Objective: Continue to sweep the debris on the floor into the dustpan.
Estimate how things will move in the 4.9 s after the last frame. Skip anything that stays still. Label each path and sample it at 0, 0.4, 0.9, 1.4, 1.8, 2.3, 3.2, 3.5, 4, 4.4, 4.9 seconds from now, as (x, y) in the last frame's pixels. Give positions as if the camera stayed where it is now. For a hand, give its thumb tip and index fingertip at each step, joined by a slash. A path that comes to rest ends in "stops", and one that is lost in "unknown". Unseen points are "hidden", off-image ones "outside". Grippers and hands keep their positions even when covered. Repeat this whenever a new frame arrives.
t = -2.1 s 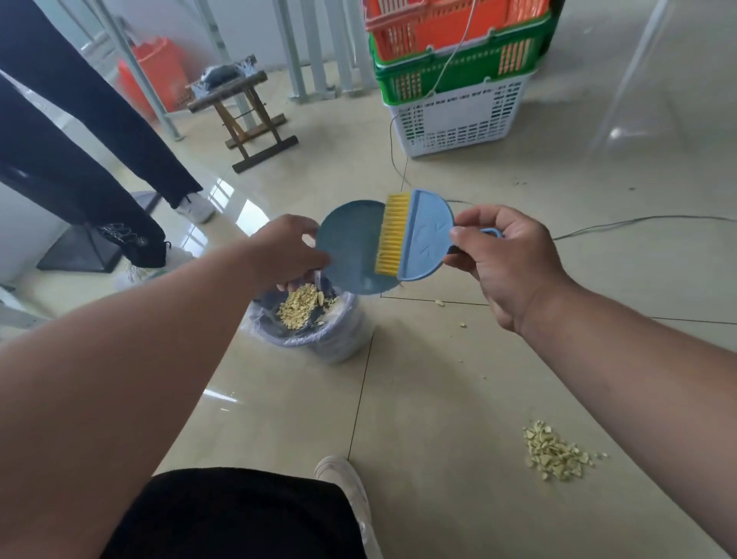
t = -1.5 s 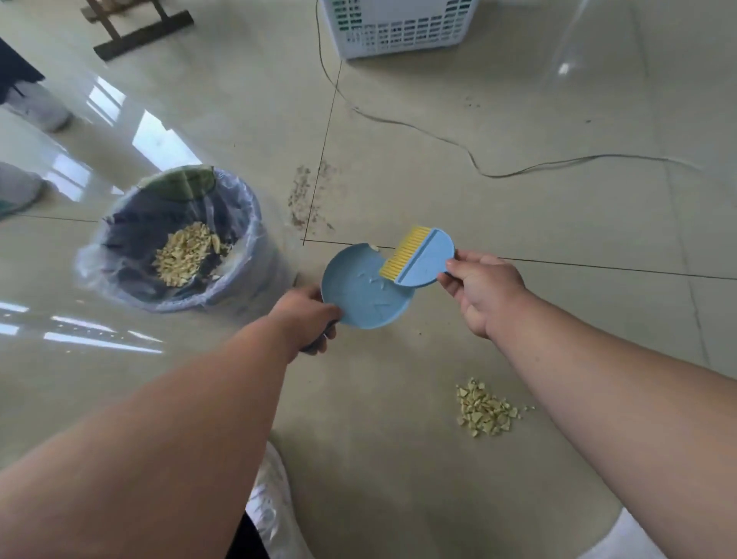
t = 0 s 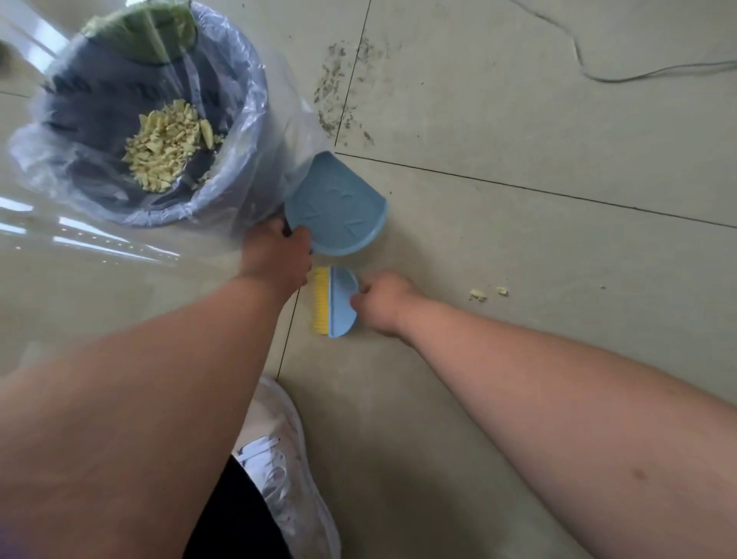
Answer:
blue plastic dustpan: (334, 207) (355, 206) (416, 211) (421, 241) (431, 290) (454, 350) (478, 356) (453, 332) (463, 329) (495, 313) (397, 52)
blue hand brush with yellow bristles: (337, 302) (528, 315) (597, 297) (627, 251) (545, 383) (672, 382) (497, 368) (628, 333) (476, 349) (582, 293) outside
pile of pale yellow debris chips: (538, 390) (538, 390) (538, 390) (538, 390) (538, 390) (538, 390) (526, 379) (444, 330) (426, 310) (470, 302) (401, 101)
left hand: (301, 237)/(311, 241) (327, 233)/(332, 243) (385, 232)/(386, 240) (384, 251)/(379, 262) (391, 289)/(381, 298) (415, 342)/(403, 354) (437, 364)/(422, 378) (406, 331)/(393, 344) (421, 337)/(407, 350) (447, 311)/(436, 319) (294, 64)/(263, 87)
right hand: (356, 296)/(360, 303) (555, 320)/(575, 343) (599, 324)/(573, 334) (657, 276)/(661, 287) (594, 433)/(566, 405) (660, 422)/(682, 394) (503, 409)/(506, 364) (640, 380)/(643, 360) (483, 388)/(478, 348) (622, 317)/(617, 302) unknown

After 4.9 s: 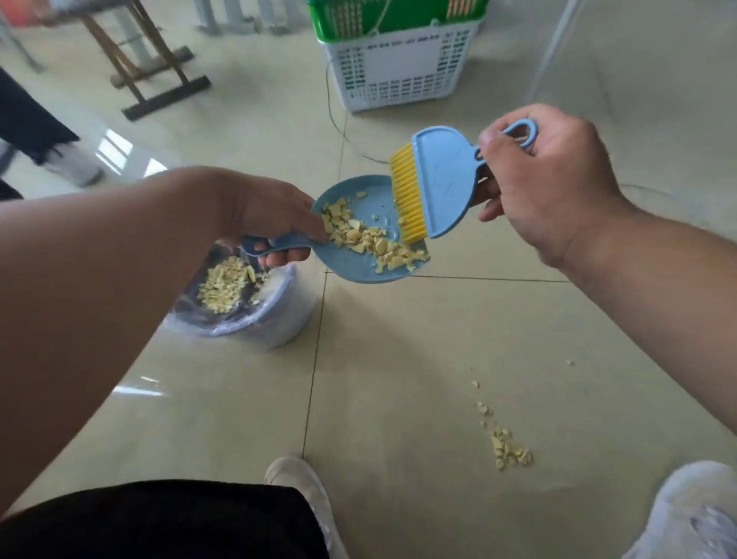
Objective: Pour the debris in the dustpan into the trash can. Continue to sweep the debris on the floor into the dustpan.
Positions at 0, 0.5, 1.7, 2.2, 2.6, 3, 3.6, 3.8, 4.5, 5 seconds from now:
blue plastic dustpan: (366, 229) (146, 218) (247, 201) (406, 220) (201, 208) (185, 188) (422, 225) (493, 259) (476, 325) (433, 324)
blue hand brush with yellow bristles: (438, 182) (181, 187) (330, 197) (471, 165) (246, 180) (261, 208) (541, 222) (610, 269) (551, 354) (585, 291)
pile of pale yellow debris chips: (368, 239) (164, 239) (499, 435) stops
left hand: (320, 239)/(308, 250) (83, 215)/(90, 220) (220, 237)/(231, 244) (365, 240)/(360, 252) (156, 209)/(153, 205) (139, 199)/(138, 197) (378, 254)/(382, 256) (450, 284)/(455, 289) (445, 342)/(447, 346) (403, 337)/(403, 341)
right hand: (490, 132)/(487, 142) (208, 172)/(207, 168) (376, 208)/(369, 207) (527, 177)/(512, 171) (293, 185)/(279, 179) (300, 212)/(287, 205) (584, 231)/(578, 229) (642, 277)/(649, 273) (565, 383)/(553, 360) (599, 310)/(587, 296)

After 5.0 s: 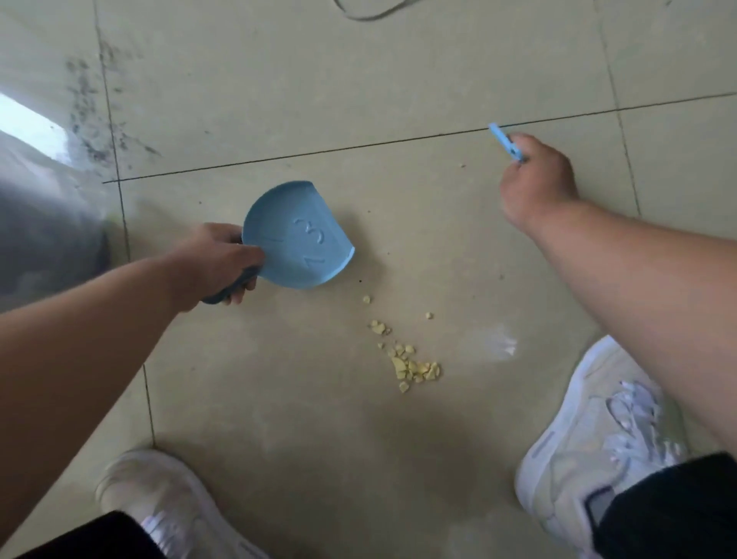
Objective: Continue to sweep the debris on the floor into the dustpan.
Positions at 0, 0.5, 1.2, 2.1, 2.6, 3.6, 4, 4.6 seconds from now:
blue plastic dustpan: (296, 235) (262, 306) (242, 317) (266, 340) (333, 367) (326, 363) (322, 377) (302, 375)
blue hand brush with yellow bristles: (506, 142) (357, 355) (363, 361) (420, 324) (469, 329) (391, 359) (399, 368) (379, 363)
pile of pale yellow debris chips: (411, 367) (411, 367) (411, 367) (411, 367) (411, 367) (344, 379) (338, 392) (299, 392)
left hand: (251, 265)/(253, 271) (217, 313)/(225, 320) (200, 325)/(207, 331) (227, 344)/(218, 359) (283, 375)/(272, 390) (280, 374)/(268, 390) (273, 385)/(261, 397) (261, 383)/(244, 393)
right hand: (523, 168)/(508, 149) (390, 364)/(361, 352) (392, 370)/(367, 364) (423, 309)/(425, 331) (474, 359)/(474, 339) (407, 393)/(395, 349) (389, 401)/(403, 368) (385, 397)/(379, 347)

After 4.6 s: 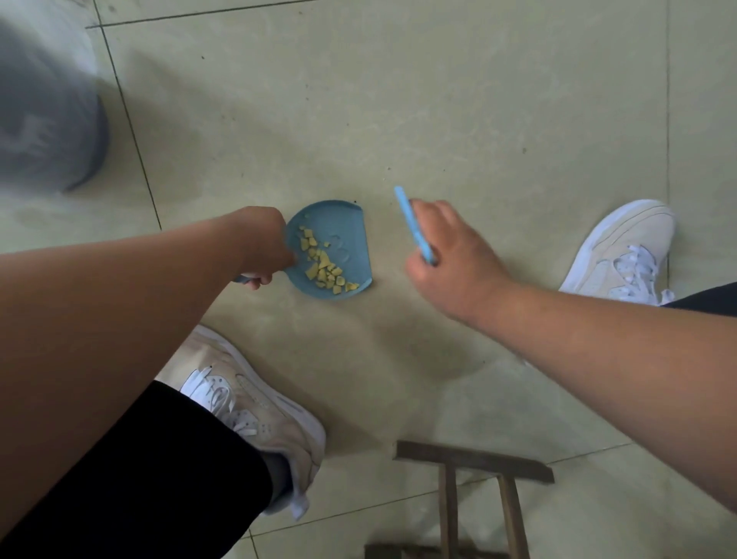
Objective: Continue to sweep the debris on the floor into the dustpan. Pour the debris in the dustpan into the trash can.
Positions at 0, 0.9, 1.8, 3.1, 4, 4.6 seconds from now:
blue plastic dustpan: (327, 249) (315, 202) (304, 222) (365, 164) hidden outside
blue hand brush with yellow bristles: (412, 222) (492, 136) (451, 182) (389, 150) hidden outside
pile of pale yellow debris chips: (324, 269) (317, 220) (293, 246) (363, 199) outside outside
left hand: (288, 256)/(272, 266) (278, 216)/(258, 228) (263, 226)/(248, 239) (335, 184)/(325, 202) unknown
right hand: (419, 253)/(410, 208) (497, 159)/(501, 138) (456, 206)/(455, 167) (407, 172)/(393, 147) unknown

